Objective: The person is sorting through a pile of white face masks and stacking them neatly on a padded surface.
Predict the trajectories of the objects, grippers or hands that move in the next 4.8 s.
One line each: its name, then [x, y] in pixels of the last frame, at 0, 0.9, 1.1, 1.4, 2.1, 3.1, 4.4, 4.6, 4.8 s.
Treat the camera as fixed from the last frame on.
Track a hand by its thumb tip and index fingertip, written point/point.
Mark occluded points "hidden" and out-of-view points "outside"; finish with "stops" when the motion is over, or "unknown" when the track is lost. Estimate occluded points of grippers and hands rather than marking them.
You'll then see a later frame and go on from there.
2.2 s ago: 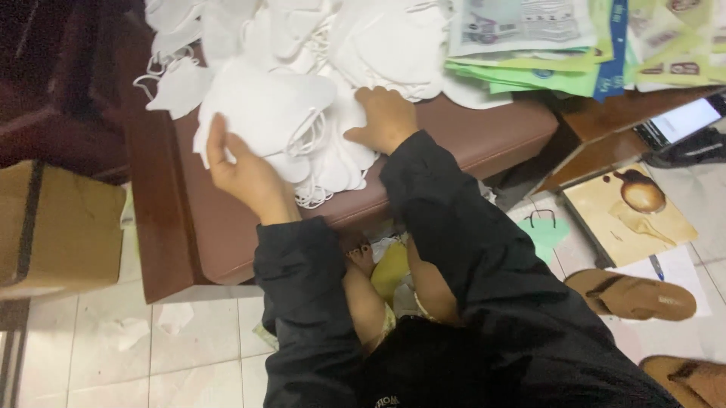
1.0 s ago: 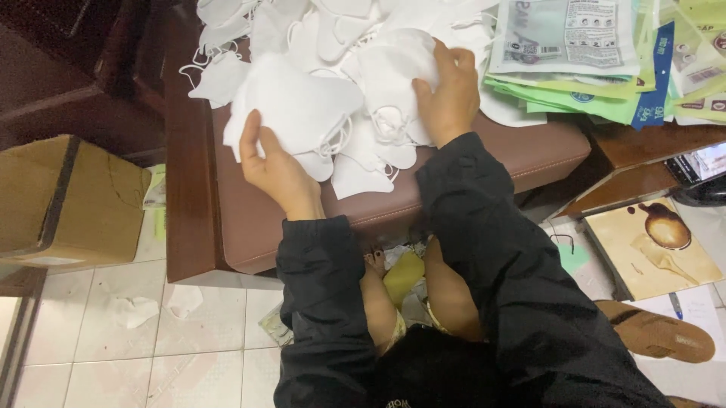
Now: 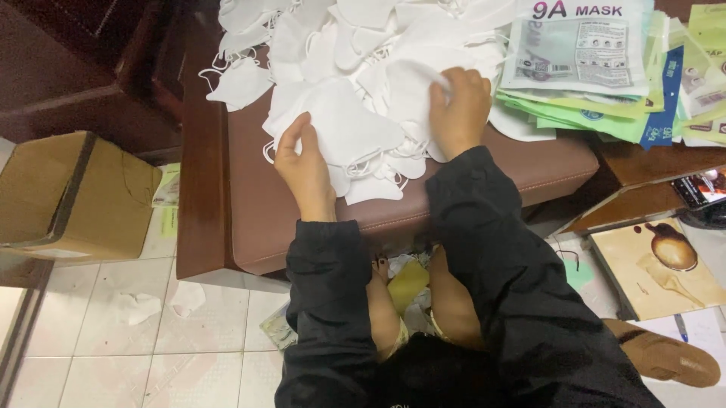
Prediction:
stack of white face masks: [337, 128] [351, 136] [352, 134] [352, 137] [358, 150] [364, 152] [357, 134] [360, 133] [344, 128]
white face mask: [411, 96] [420, 91] [417, 102] [405, 104] [361, 139] hidden hidden hidden hidden
white face mask: hidden hidden hidden hidden hidden [418, 95] [357, 124] hidden hidden
white face mask: hidden hidden hidden hidden hidden hidden [419, 83] [413, 93] [417, 66]
left hand: [306, 128]/[307, 115] [327, 131]/[298, 112] [328, 137]/[331, 117] [318, 113]/[329, 115] [340, 115]/[330, 115] [331, 127]/[322, 126] [342, 130]/[314, 106] [345, 131]/[348, 117] [328, 119]/[319, 113]
right hand: [440, 85]/[442, 76] [440, 104]/[463, 69] [451, 93]/[453, 86] [432, 78]/[439, 74] [377, 103]/[382, 100] [431, 104]/[445, 76] [426, 95]/[461, 48] [438, 80]/[445, 68] [468, 56]/[469, 50]

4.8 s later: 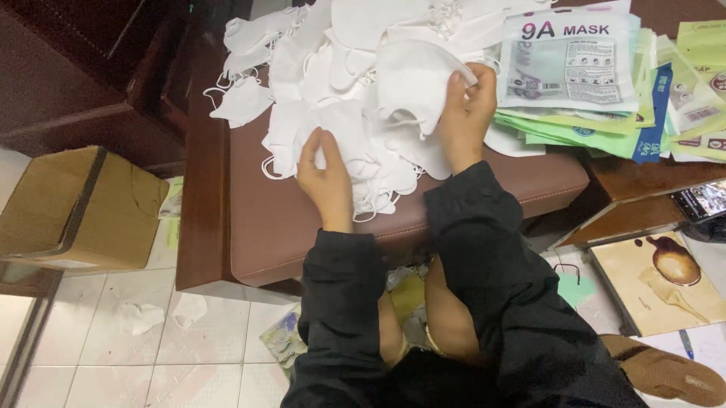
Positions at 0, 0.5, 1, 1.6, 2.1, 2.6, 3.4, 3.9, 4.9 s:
stack of white face masks: [343, 145] [349, 149] [344, 147] [358, 162] [352, 151] [347, 152] [354, 150] [349, 151] [349, 144]
white face mask: [414, 85] [352, 138] hidden hidden hidden hidden hidden hidden hidden
white face mask: hidden hidden [410, 121] [365, 144] [358, 143] hidden hidden hidden hidden
white face mask: hidden hidden hidden hidden [405, 105] [404, 104] [358, 141] hidden hidden
white face mask: hidden hidden hidden hidden hidden hidden [402, 103] [411, 82] [352, 134]
left hand: [327, 137]/[319, 131] [330, 149]/[292, 127] [326, 149]/[323, 132] [338, 142]/[333, 133] [327, 144]/[323, 129] [324, 147]/[323, 131] [325, 148]/[327, 132] [319, 148]/[319, 132] [326, 146]/[320, 130]
right hand: [463, 76]/[464, 70] [408, 103]/[417, 89] [441, 99]/[439, 95] [387, 112]/[383, 110] [420, 110]/[434, 86] [431, 86]/[434, 81] [409, 121]/[432, 85] [442, 79]/[442, 77] [405, 129]/[419, 102]

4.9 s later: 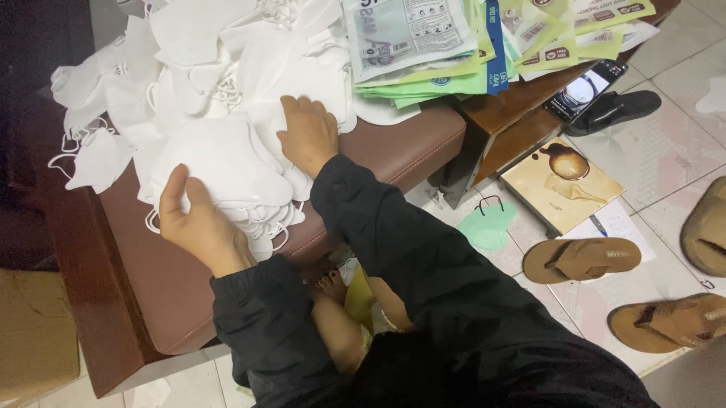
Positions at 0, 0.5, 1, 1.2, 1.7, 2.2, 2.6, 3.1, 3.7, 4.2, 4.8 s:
stack of white face masks: [221, 170] [219, 170] [214, 172] [208, 184] [202, 178] [203, 177] [205, 177] [182, 174] [162, 185] [208, 178] [156, 180]
white face mask: [270, 130] [270, 130] [236, 90] [204, 111] [185, 163] [182, 166] [185, 166] [161, 167] hidden hidden hidden
white face mask: hidden hidden hidden hidden hidden hidden hidden hidden [254, 124] [228, 164] [153, 174]
left hand: [195, 182]/[181, 167] [196, 181]/[185, 169] [187, 186]/[173, 173] [137, 173]/[160, 165] [163, 180]/[137, 175] [176, 185]/[112, 187] [183, 183]/[168, 172] [167, 192]/[151, 182] [149, 204]/[129, 195] [190, 174]/[188, 168] [146, 210]/[123, 199]
right hand: [283, 132]/[286, 100] [271, 131]/[283, 92] [267, 96]/[272, 90] [241, 105]/[242, 99] [259, 161]/[266, 136] [270, 163]/[268, 121] [274, 153]/[271, 145] [262, 162]/[261, 141] [280, 82]/[277, 78] [250, 112]/[245, 116] [224, 217]/[235, 169]

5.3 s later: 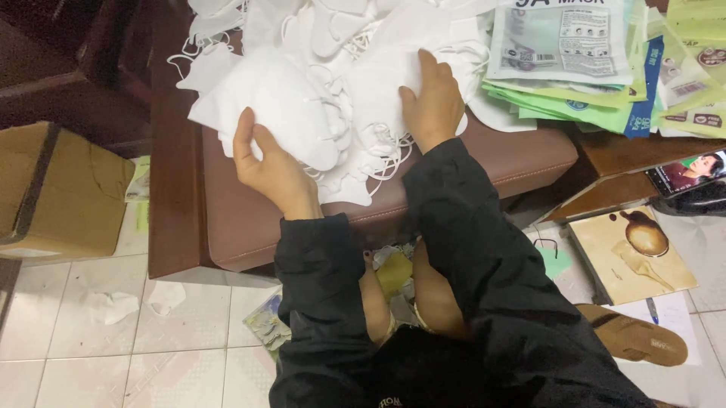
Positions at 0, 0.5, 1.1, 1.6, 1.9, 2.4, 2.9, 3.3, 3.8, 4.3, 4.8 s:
stack of white face masks: [272, 108] [295, 119] [338, 130] [321, 126] [327, 126] [301, 114] [299, 114] [318, 121] [300, 118] [332, 123] [312, 107]
white face mask: [383, 85] [375, 75] [346, 103] [320, 115] hidden hidden hidden hidden hidden hidden hidden
white face mask: hidden hidden hidden [399, 57] [335, 101] [297, 100] hidden hidden hidden hidden hidden
white face mask: hidden hidden hidden hidden hidden [378, 94] [379, 56] [322, 103] [297, 103] hidden hidden
white face mask: hidden hidden hidden hidden hidden hidden hidden hidden [373, 93] [340, 103] [311, 90]
left hand: [256, 129]/[248, 113] [273, 113]/[265, 109] [316, 108]/[313, 103] [285, 113]/[296, 113] [310, 104]/[305, 100] [265, 114]/[259, 107] [270, 115]/[264, 108] [298, 114]/[288, 115] [276, 115]/[264, 105] [304, 102]/[297, 95] [288, 108]/[278, 98]
right hand: [405, 87]/[423, 52] [432, 52]/[435, 57] [389, 70]/[392, 74] [439, 47]/[443, 48] [368, 78]/[372, 81] [383, 110]/[406, 71] [398, 65]/[401, 64] [364, 89]/[365, 86] [403, 75]/[404, 74] [375, 73]/[379, 66] [389, 91]/[390, 75]

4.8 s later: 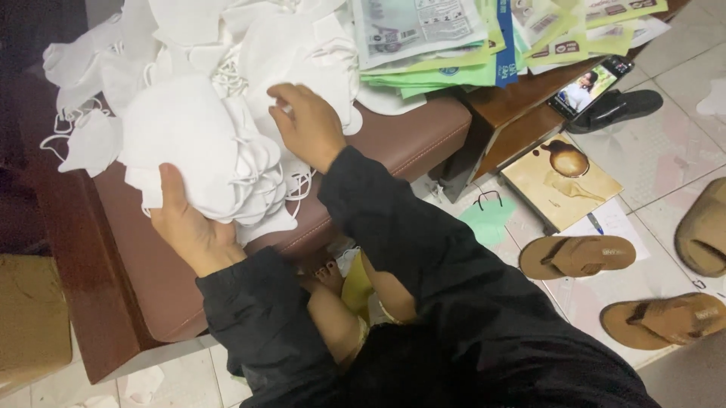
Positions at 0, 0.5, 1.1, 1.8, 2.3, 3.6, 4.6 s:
stack of white face masks: [193, 153] [217, 144] [210, 150] [217, 151] [172, 158] [220, 161] [205, 156]
white face mask: hidden hidden hidden hidden [256, 118] [217, 148] [197, 145]
left hand: [163, 164]/[153, 154] [200, 147]/[175, 136] [190, 153]/[181, 137] [195, 154]/[181, 143] [143, 169]/[145, 172] [173, 150]/[179, 131] [200, 169]/[192, 148]
right hand: [274, 109]/[271, 92] [554, 161]/[554, 129] [601, 132]/[618, 75] [463, 173]/[452, 161] [272, 144]/[268, 102] [247, 117]/[246, 89] [271, 75]/[279, 46]

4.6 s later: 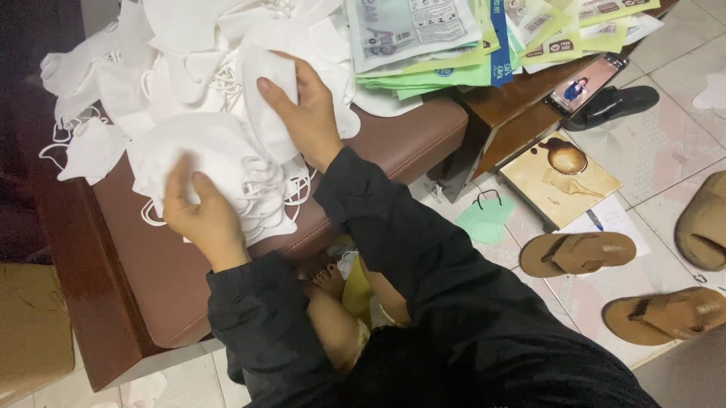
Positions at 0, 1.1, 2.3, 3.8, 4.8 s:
stack of white face masks: [198, 164] [203, 165] [164, 168] [189, 169] [193, 174]
white face mask: [270, 102] [208, 148] hidden hidden hidden
white face mask: hidden hidden [247, 104] [186, 162] hidden
left hand: [194, 178]/[185, 156] [200, 167]/[198, 171] [161, 189]/[150, 175] [165, 191]/[158, 169] [177, 198]/[182, 176]
right hand: [263, 82]/[270, 53] [230, 115]/[235, 96] [288, 76]/[289, 79] [255, 161]/[255, 150] [286, 73]/[289, 64]

